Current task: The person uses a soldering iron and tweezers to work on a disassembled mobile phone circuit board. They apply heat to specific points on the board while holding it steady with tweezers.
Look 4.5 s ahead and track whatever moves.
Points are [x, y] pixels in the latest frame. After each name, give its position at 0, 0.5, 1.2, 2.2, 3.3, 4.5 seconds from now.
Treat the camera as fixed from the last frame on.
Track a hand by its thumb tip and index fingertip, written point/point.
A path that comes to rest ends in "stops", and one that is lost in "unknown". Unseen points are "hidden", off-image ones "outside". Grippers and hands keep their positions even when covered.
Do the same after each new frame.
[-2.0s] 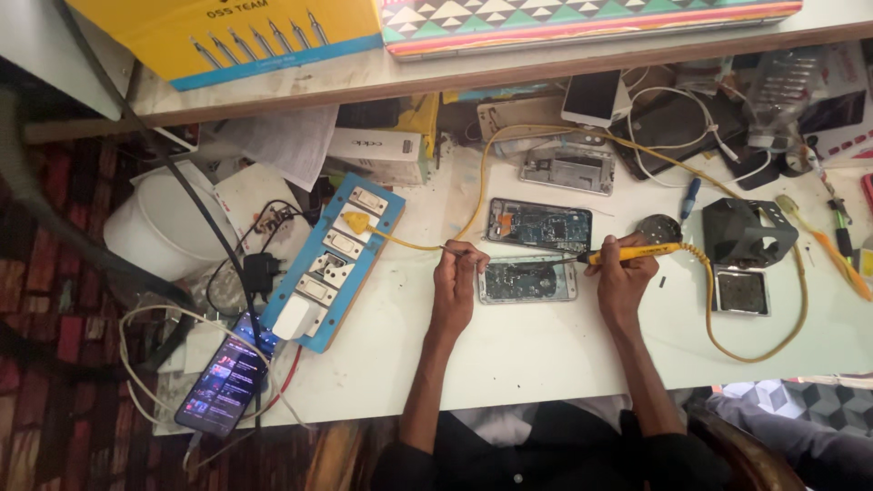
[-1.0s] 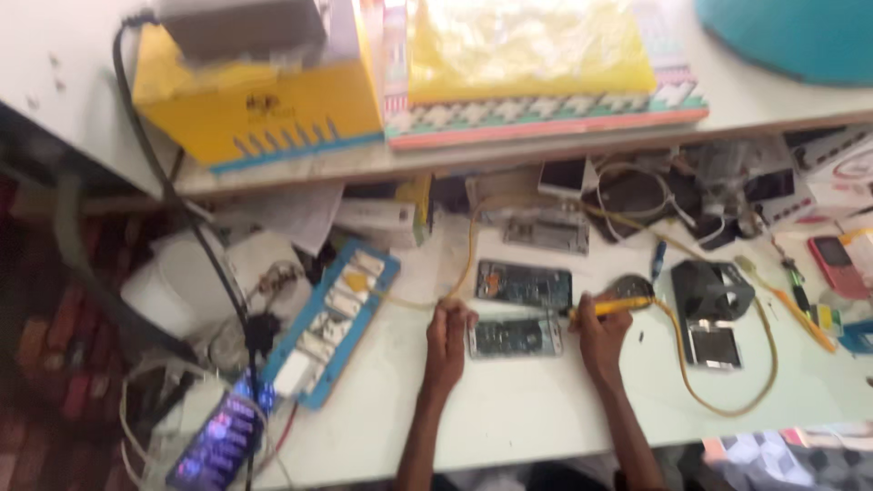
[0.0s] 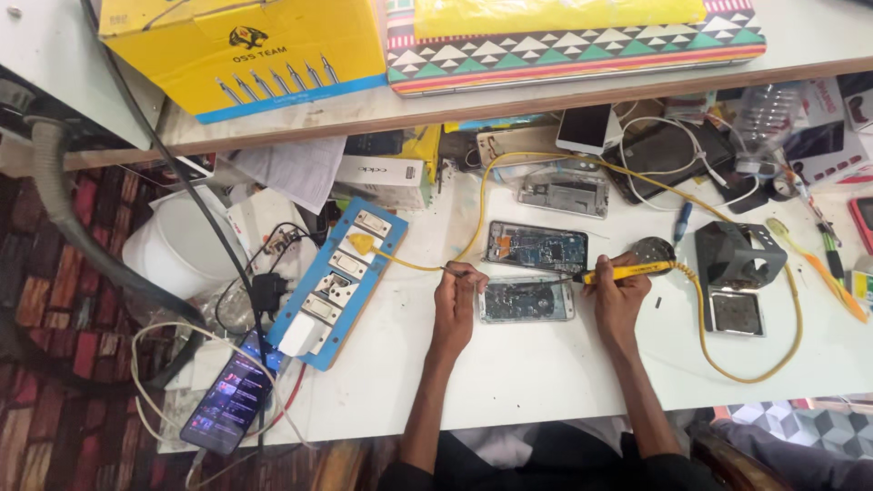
metal tweezers: [461, 274] [461, 275] [462, 274] [464, 274] hidden [779, 394]
left hand: [470, 273]/[474, 278] [468, 273]/[474, 279] [470, 272]/[475, 278] [470, 273]/[476, 280] [568, 348]/[577, 345] [761, 355]/[791, 386]

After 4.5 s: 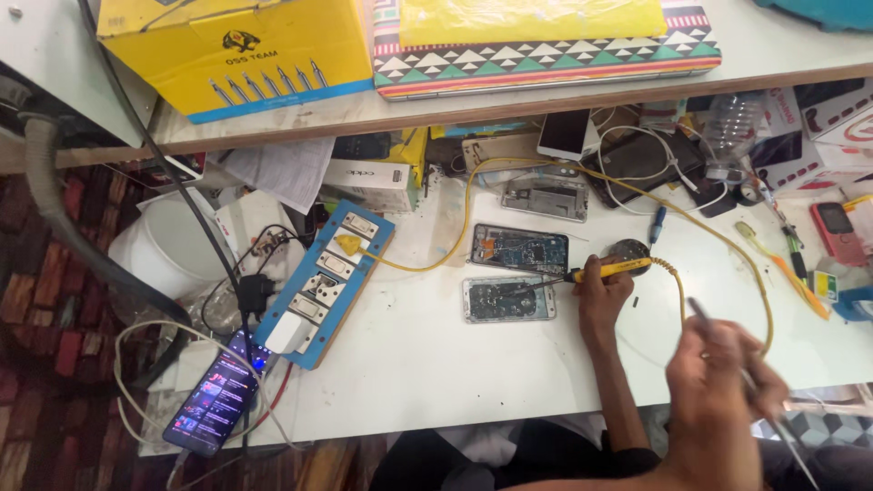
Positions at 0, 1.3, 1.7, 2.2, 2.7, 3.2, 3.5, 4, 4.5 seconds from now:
metal tweezers: [747, 385] [463, 281] [460, 273] stops
left hand: [730, 348]/[759, 378] [463, 277]/[473, 284] [462, 273]/[473, 281] stops

